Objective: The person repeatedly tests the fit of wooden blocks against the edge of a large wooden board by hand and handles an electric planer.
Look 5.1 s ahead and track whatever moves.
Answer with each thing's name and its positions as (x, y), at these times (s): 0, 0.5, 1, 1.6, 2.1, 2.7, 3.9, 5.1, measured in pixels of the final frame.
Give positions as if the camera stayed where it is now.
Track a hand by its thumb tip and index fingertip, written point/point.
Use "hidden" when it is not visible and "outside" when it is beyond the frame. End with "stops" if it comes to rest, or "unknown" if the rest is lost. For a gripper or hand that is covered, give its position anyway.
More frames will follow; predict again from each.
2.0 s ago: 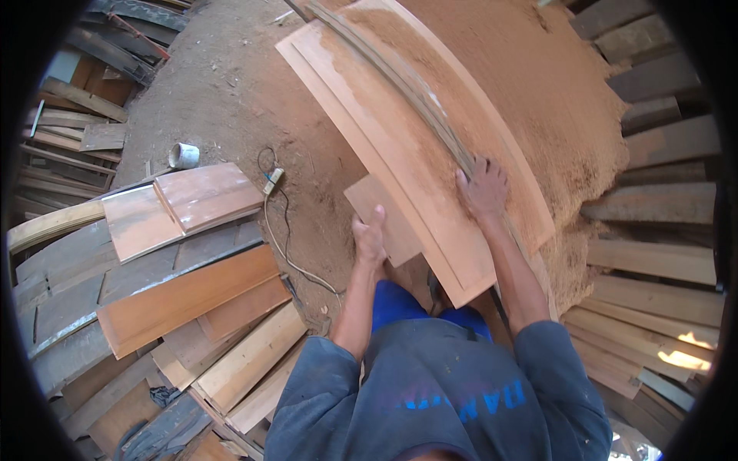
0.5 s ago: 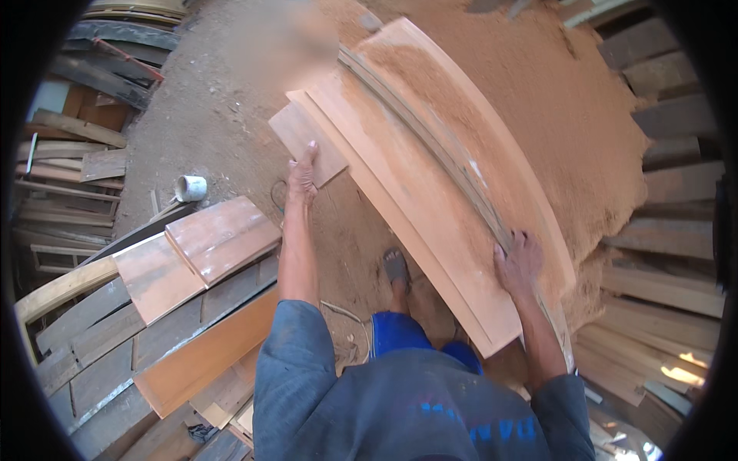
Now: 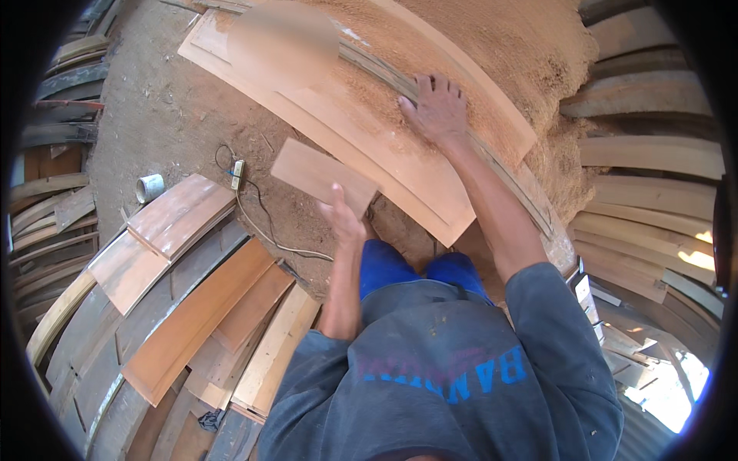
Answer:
small grooved wooden block: (324, 179) (357, 196) (360, 199) (389, 212) (256, 114) (194, 74) (342, 189) (558, 272)
large bevelled wooden panel: (375, 104) (375, 104) (375, 104) (375, 104) (375, 104) (375, 104) (375, 104) (346, 59)
left hand: (336, 183)/(320, 177) (381, 220)/(372, 206) (381, 215)/(370, 201) (405, 224)/(393, 212) (260, 112)/(258, 115) (202, 76)/(208, 79) (338, 213)/(336, 192) (346, 144)/(349, 142)
right hand: (405, 100)/(422, 77) (404, 100)/(420, 77) (404, 100)/(420, 77) (403, 98)/(418, 75) (423, 116)/(435, 88) (429, 122)/(439, 92) (418, 108)/(435, 83) (530, 233)/(549, 228)

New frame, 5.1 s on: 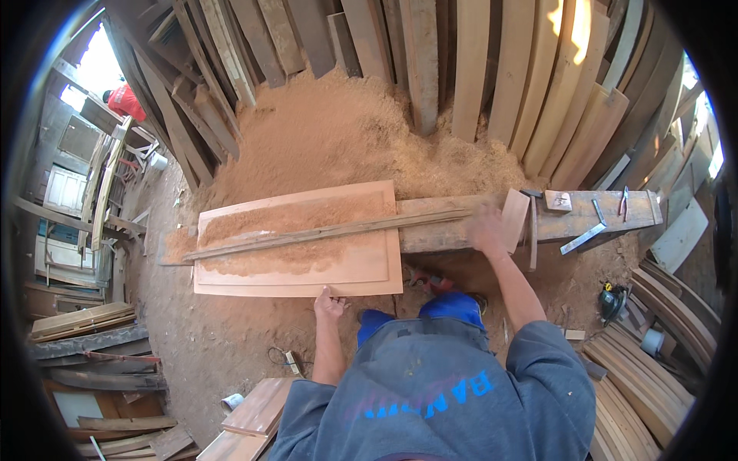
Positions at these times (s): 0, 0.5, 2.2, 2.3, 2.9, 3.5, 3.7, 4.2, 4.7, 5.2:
large bevelled wooden panel: (297, 240) (305, 241) (313, 234) (313, 235) (313, 252) (266, 235) (256, 231) (253, 233) (247, 239) (247, 219)
bundle of long thin wooden strips: (329, 232) (328, 246) (297, 228) (297, 228) (297, 228) (297, 228) (297, 228) (299, 225) (289, 243) (302, 236)
left hand: (322, 287)/(325, 285) (325, 286)/(323, 284) (237, 302)/(239, 311) (235, 298)/(238, 306) (307, 356)/(314, 354) (260, 324)/(266, 319) (248, 312)/(253, 306) (243, 310)/(251, 301) (240, 316)/(252, 316) (245, 312)/(252, 311)
right hand: (465, 225)/(476, 206) (434, 237)/(440, 223) (374, 250)/(373, 260) (371, 251)/(370, 261) (344, 290)/(340, 294) (287, 284)/(287, 283) (273, 270)/(275, 273) (329, 208)/(340, 205) (337, 225)/(340, 216) (340, 224)/(348, 209)

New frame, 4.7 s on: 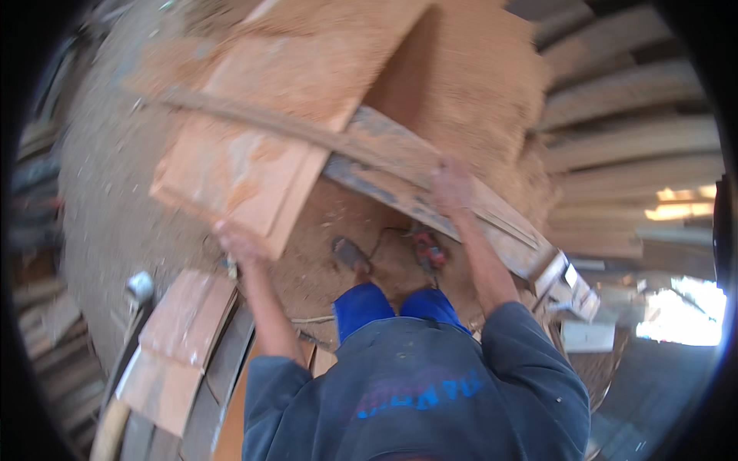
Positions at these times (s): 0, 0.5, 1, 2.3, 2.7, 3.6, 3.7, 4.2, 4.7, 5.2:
small grooved wooden block: (550, 273) (550, 273) (555, 278) (275, 294) (254, 262) (196, 266) (189, 246) (184, 226) (223, 281) (237, 291)
large bevelled wooden panel: (283, 101) (303, 73) (294, 98) stops
bundle of long thin wooden strips: (352, 148) (384, 161) (364, 114) stops
left hand: (221, 220)/(232, 217) (229, 214)/(234, 210) (401, 281)/(400, 291) (281, 292)/(279, 281) (268, 258)/(264, 248) (203, 256)/(203, 248) (194, 235)/(195, 226) (187, 211)/(192, 204) (215, 273)/(234, 252) (232, 286)/(250, 260)
right hand: (436, 174)/(440, 164) (456, 188)/(470, 176) (534, 268)/(550, 273) (283, 121)/(282, 87) (287, 121)/(283, 89) stops

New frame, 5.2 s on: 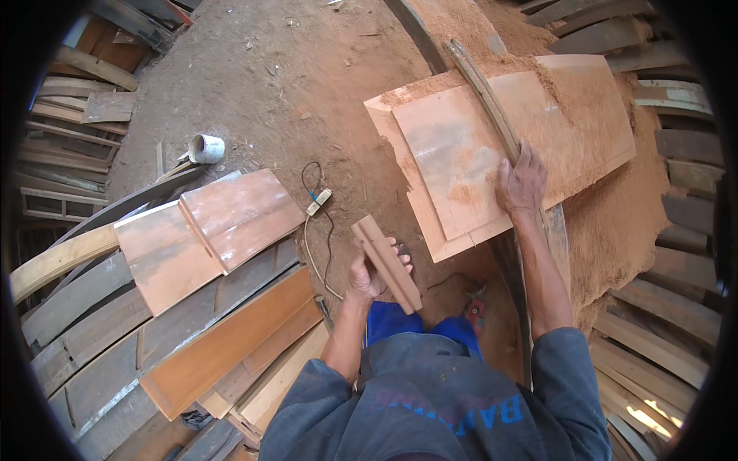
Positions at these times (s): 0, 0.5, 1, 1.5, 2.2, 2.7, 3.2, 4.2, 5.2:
small grooved wooden block: (386, 264) (396, 222) (391, 204) (395, 274) (544, 383) (539, 393) (548, 398) stops
large bevelled wooden panel: (507, 144) (507, 144) (507, 144) (507, 144) (538, 145) (528, 120) (523, 112) (527, 138) (532, 124)
bundle of long thin wooden strips: (529, 184) (529, 184) (529, 184) (529, 184) (529, 184) (529, 184) (505, 243) (505, 255) (526, 252)
left hand: (361, 246)/(394, 237) (390, 211)/(392, 200) (384, 185)/(385, 180) (384, 246)/(384, 235) (413, 173)/(403, 176) (388, 150)/(381, 155) (373, 151)/(369, 155) (410, 172)/(398, 152) (407, 149)/(410, 143)
right hand: (506, 161)/(526, 141) (505, 161)/(524, 139) (506, 160)/(526, 139) (489, 192)/(516, 169) (538, 386)/(533, 376) (535, 393)/(525, 389) (537, 336)/(548, 336) (522, 365)/(533, 364) (543, 335)/(567, 334)

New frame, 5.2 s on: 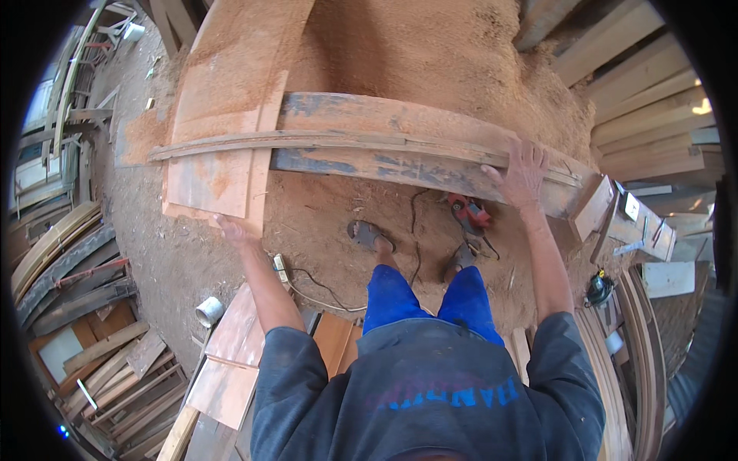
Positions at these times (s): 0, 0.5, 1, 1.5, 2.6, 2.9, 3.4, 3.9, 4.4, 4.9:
large bevelled wooden panel: (231, 98) (236, 115) (219, 151) (234, 109) stops
bundle of long thin wooden strips: (369, 141) (339, 117) stops
red electric planer: (469, 213) (469, 213) (469, 213) (445, 232) (295, 282) (276, 264) (281, 238) (240, 234) (210, 225) (165, 221)
left hand: (214, 216)/(225, 203) (205, 247)/(216, 224) (203, 224)/(212, 203) (234, 224)/(215, 233) (325, 302)/(317, 298) (294, 281)/(285, 279) (308, 260)/(299, 258) (268, 256)/(262, 251) (235, 245)/(234, 243) (185, 235)/(187, 231)
right hand: (486, 170)/(510, 136) (469, 249)/(471, 240) (472, 225)/(479, 211) (443, 233)/(449, 223) (301, 288)/(314, 285) (273, 287)/(288, 285) (281, 273)/(301, 256) (237, 266)/(259, 250) (203, 253)/(225, 239) (159, 237)/(178, 229)

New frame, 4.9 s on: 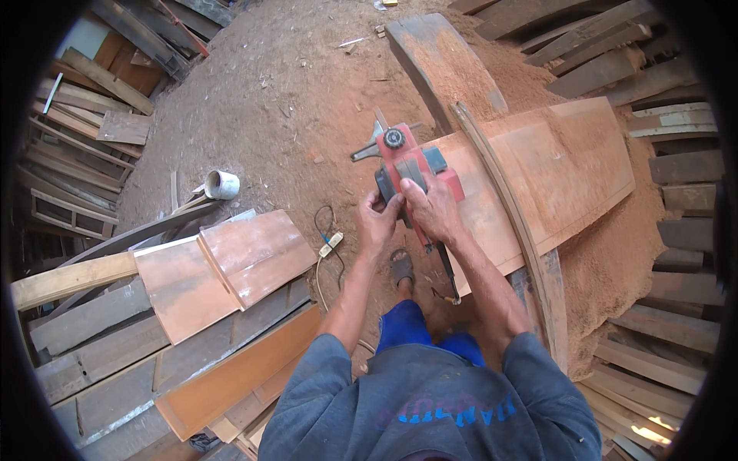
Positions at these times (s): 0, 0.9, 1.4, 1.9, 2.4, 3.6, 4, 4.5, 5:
red electric planer: (411, 167) (429, 305) (452, 318) (457, 297) (448, 270) (392, 149) (376, 232) (411, 293) (437, 298)
left hand: (401, 196)/(397, 189) (422, 333)/(406, 318) (441, 344)/(421, 327) (447, 323)/(432, 305) (439, 298)/(423, 279) (382, 183)/(374, 174) (370, 262)/(358, 254) (398, 318)/(387, 308) (424, 325)/(407, 308)
right hand: (405, 180)/(414, 193) (430, 344)/(434, 328) (453, 359)/(456, 343) (458, 333)/(460, 326) (449, 304)/(453, 301) (382, 168)/(394, 178) (372, 259)/(382, 252) (408, 325)/(412, 316) (436, 336)/(439, 327)

